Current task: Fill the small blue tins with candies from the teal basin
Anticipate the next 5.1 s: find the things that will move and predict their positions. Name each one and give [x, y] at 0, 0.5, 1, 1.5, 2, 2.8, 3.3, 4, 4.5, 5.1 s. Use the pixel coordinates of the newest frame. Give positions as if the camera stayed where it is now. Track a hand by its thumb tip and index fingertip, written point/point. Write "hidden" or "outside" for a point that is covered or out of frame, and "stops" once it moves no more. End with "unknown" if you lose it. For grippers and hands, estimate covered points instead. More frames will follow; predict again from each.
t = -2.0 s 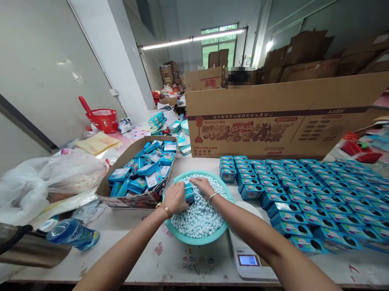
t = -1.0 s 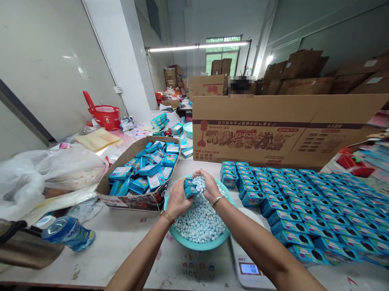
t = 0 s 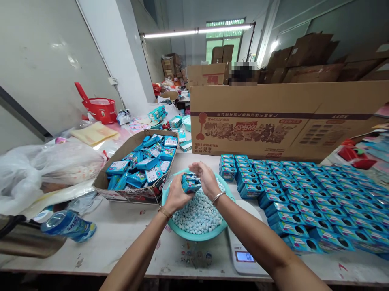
small blue candy tin: [191, 179] [189, 182] [186, 194] [188, 181] [191, 181] [194, 177] [192, 177] [189, 177] [174, 192] [182, 191]
small blue candy tin: [192, 187] [189, 191] [187, 200] [190, 189] [193, 189] [195, 184] [193, 185] [191, 187] [173, 205] [182, 204]
left hand: [193, 192]/[188, 175] [193, 198]/[185, 178] [180, 206]/[185, 191] [188, 195]/[185, 178] [191, 193]/[188, 175] [196, 191]/[192, 174] unknown
right hand: [197, 160]/[193, 166] [196, 163]/[191, 169] [195, 185]/[193, 186] [197, 167]/[196, 170] [198, 161]/[195, 166] [199, 158]/[196, 164] [197, 157]/[192, 164] [196, 160]/[190, 167] [198, 196]/[196, 185] [203, 182]/[202, 184]

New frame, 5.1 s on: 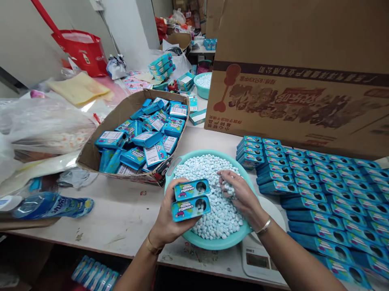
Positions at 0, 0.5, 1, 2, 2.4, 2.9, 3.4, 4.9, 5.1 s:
small blue candy tin: [191, 189] [203, 175] [207, 173] [199, 179] [197, 189] [200, 201] [287, 223] [278, 220] [278, 220]
small blue candy tin: [191, 209] [206, 191] [210, 189] [202, 197] [200, 209] [200, 229] [284, 262] [170, 243] [166, 236]
left hand: [199, 215]/[187, 182] [208, 197]/[204, 171] [214, 195]/[206, 169] [212, 204]/[197, 174] [212, 219]/[193, 181] [217, 246]/[198, 190] outside/[277, 218] [179, 238]/[171, 227] [173, 233]/[166, 217]
right hand: [220, 174]/[217, 176] [227, 161]/[224, 159] [229, 160]/[225, 160] [233, 159]/[214, 157] [226, 180]/[204, 172] [254, 201]/[234, 185] [331, 261]/[311, 230] [337, 265]/[322, 249] [306, 246]/[303, 223]

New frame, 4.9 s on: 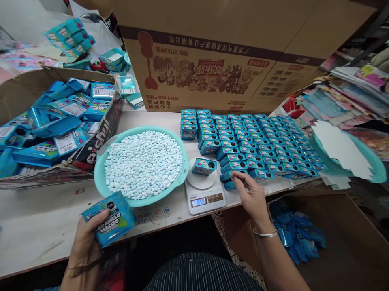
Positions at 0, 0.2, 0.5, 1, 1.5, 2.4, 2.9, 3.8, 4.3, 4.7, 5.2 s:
small blue candy tin: [204, 167] [204, 167] [202, 166] [202, 160] [139, 157] [137, 155] [148, 164] [205, 169] [205, 169] [205, 169] [207, 165]
small blue candy tin: [110, 218] [106, 215] [83, 224] [79, 217] stops
handful of pale blue candies: hidden hidden hidden hidden hidden hidden hidden [245, 163] [245, 161] [242, 159] [223, 157]
left hand: [116, 210]/[111, 206] [109, 208]/[106, 200] [90, 225]/[81, 213] [79, 226]/[0, 226] [135, 161]/[123, 137] [137, 158]/[126, 144] [154, 171]/[148, 159] [203, 171]/[185, 141] [176, 168]/[163, 150] [188, 174]/[180, 155] [207, 168]/[206, 157]
right hand: [234, 179]/[230, 175] [218, 176]/[218, 162] [202, 170]/[202, 155] [200, 164]/[203, 150] [157, 142]/[141, 145] [149, 142]/[153, 145] unknown

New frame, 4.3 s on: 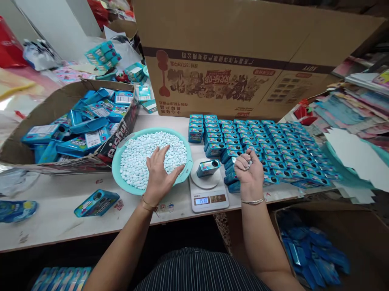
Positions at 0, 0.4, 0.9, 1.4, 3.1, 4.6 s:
handful of pale blue candies: [248, 163] [244, 161] [226, 158] [227, 157] hidden [247, 162]
left hand: [182, 165]/[171, 147] [192, 171]/[185, 153] [210, 168]/[210, 158] [225, 159]/[226, 157] [227, 157]/[228, 160] [213, 157]/[212, 159]
right hand: [250, 149]/[250, 152] [249, 149]/[247, 152] [233, 140]/[230, 146] [232, 140]/[230, 146] unknown

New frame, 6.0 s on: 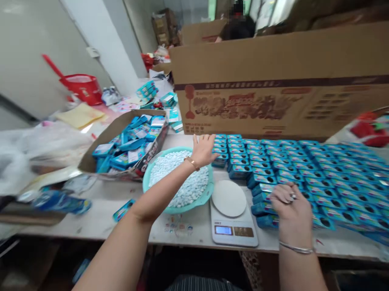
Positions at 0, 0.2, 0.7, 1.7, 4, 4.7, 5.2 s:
small blue candy tin: [123, 211] [123, 211] [132, 220] [234, 195] [232, 183] [235, 191] [231, 192]
handful of pale blue candies: [291, 196] [285, 196] [272, 198] [277, 198] [237, 186] [280, 197] [279, 194]
left hand: [214, 155]/[213, 140] [164, 175]/[155, 155] [135, 221]/[135, 212] [188, 201]/[170, 178] [226, 190]/[240, 170] [232, 198]/[235, 179] [201, 188]/[192, 165]
right hand: [284, 184]/[295, 188] [277, 184]/[291, 187] [270, 184]/[276, 188] [278, 184]/[281, 186] [239, 172]/[240, 175] [281, 181]/[286, 186] [277, 182]/[280, 179]

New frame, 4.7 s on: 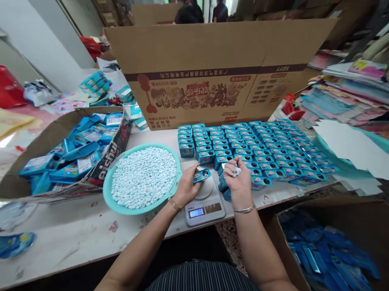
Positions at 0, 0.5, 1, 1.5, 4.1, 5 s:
small blue candy tin: [201, 175] [197, 177] [197, 177] [196, 177] [188, 155] [188, 155]
left hand: [199, 182]/[200, 164] [164, 179]/[152, 159] [169, 187]/[165, 173] [185, 185]/[183, 169] [32, 157]/[31, 142] [30, 155]/[51, 151]
right hand: [235, 158]/[238, 161] [232, 159]/[234, 156] [210, 162]/[208, 164] [204, 170]/[201, 170] unknown

